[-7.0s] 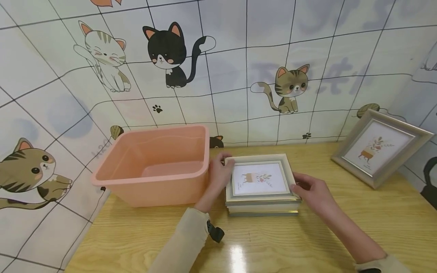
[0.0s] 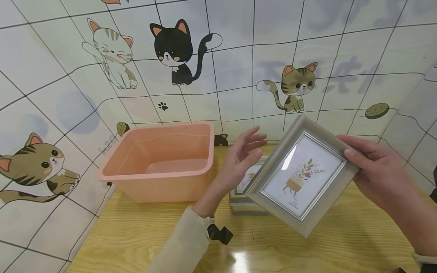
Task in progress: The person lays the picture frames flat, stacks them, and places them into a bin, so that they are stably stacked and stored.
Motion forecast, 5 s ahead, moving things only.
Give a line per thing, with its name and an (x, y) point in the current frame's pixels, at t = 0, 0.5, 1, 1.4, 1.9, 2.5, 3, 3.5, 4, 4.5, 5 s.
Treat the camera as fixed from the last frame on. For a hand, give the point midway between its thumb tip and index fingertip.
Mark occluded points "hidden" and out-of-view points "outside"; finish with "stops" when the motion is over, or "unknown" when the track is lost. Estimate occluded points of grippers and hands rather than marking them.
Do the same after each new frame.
silver-grey picture frame: (303, 174) (285, 187) (285, 189) (290, 187) (295, 179) (294, 172) (284, 169) (272, 174) (267, 174) stops
left hand: (264, 139) (274, 148) (274, 157) (276, 163) (272, 167) (262, 165) (253, 156) (247, 151) (243, 151) stops
right hand: (344, 145) (321, 153) (320, 156) (328, 156) (333, 154) (337, 152) (327, 160) (312, 175) (304, 178) stops

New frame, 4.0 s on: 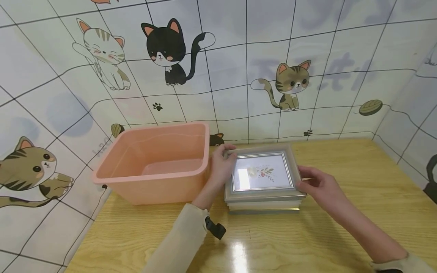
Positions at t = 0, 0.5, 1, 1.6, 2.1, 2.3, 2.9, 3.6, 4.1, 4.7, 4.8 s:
left hand: (239, 150) (239, 151) (238, 152) (237, 150) (242, 148) (245, 147) (193, 147) (126, 154) (108, 155) (112, 154) (114, 154)
right hand: (299, 176) (298, 178) (297, 176) (299, 175) (302, 171) (303, 166) (259, 151) (206, 156) (200, 154) (208, 148) (209, 146)

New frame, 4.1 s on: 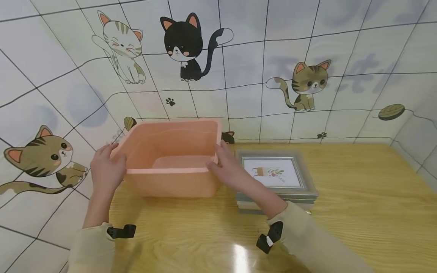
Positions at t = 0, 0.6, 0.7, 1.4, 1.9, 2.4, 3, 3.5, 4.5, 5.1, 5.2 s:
pink plastic bin: (171, 158) (176, 156) (177, 156) (185, 150) (189, 147) (193, 147) stops
left hand: (122, 148) (126, 148) (127, 148) (138, 144) (145, 140) (148, 140) (149, 137) (150, 133) (225, 167) (245, 177) (245, 176)
right hand: (213, 152) (221, 145) (222, 143) (229, 135) (235, 132) (237, 130) (238, 131) (240, 132) (308, 144) (314, 166) (314, 168)

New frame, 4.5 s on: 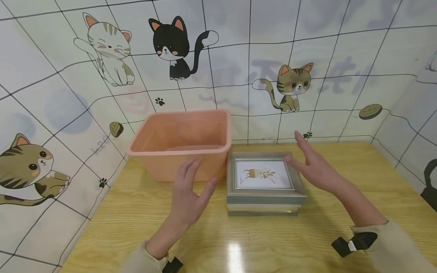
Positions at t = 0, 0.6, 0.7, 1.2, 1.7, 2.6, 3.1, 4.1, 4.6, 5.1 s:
blue and gold picture frame: (264, 201) (264, 201) (264, 201) (266, 201) (266, 201) (266, 203) (269, 206) (271, 212) (280, 205) (288, 183)
silver-grey picture frame: (264, 174) (264, 174) (264, 174) (264, 174) (263, 175) (263, 177) (266, 180) (273, 187) (285, 178) (294, 154)
stack of white and blue picture frames: (264, 209) (264, 209) (264, 209) (270, 211) (269, 212) (269, 215) (270, 219) (278, 228) (289, 227) (314, 222)
left hand: (212, 166) (233, 177) (233, 176) (233, 172) (234, 171) (232, 169) (235, 172) (240, 176) (248, 164) (250, 138)
right hand: (293, 143) (299, 165) (299, 166) (297, 168) (294, 170) (295, 172) (299, 173) (309, 182) (322, 177) (333, 152)

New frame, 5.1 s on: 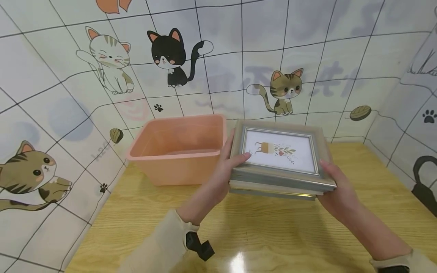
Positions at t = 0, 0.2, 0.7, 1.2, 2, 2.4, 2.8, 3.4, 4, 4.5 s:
blue and gold picture frame: (280, 181) (278, 170) (269, 154) (259, 140) (254, 127) (234, 123) (211, 127) (180, 136) (174, 137) (176, 141)
silver-grey picture frame: (281, 151) (277, 140) (267, 122) (257, 109) (250, 96) (230, 93) (209, 100) (179, 110) (174, 114) (176, 120)
stack of white and blue picture frames: (275, 191) (273, 182) (265, 164) (256, 153) (253, 142) (235, 137) (214, 139) (184, 146) (178, 148) (179, 150)
left hand: (244, 139) (241, 129) (229, 116) (218, 103) (208, 90) (193, 90) (175, 100) (150, 108) (148, 109) (151, 115)
right hand: (322, 151) (324, 137) (313, 112) (304, 94) (298, 74) (275, 73) (246, 86) (213, 99) (207, 108) (205, 113)

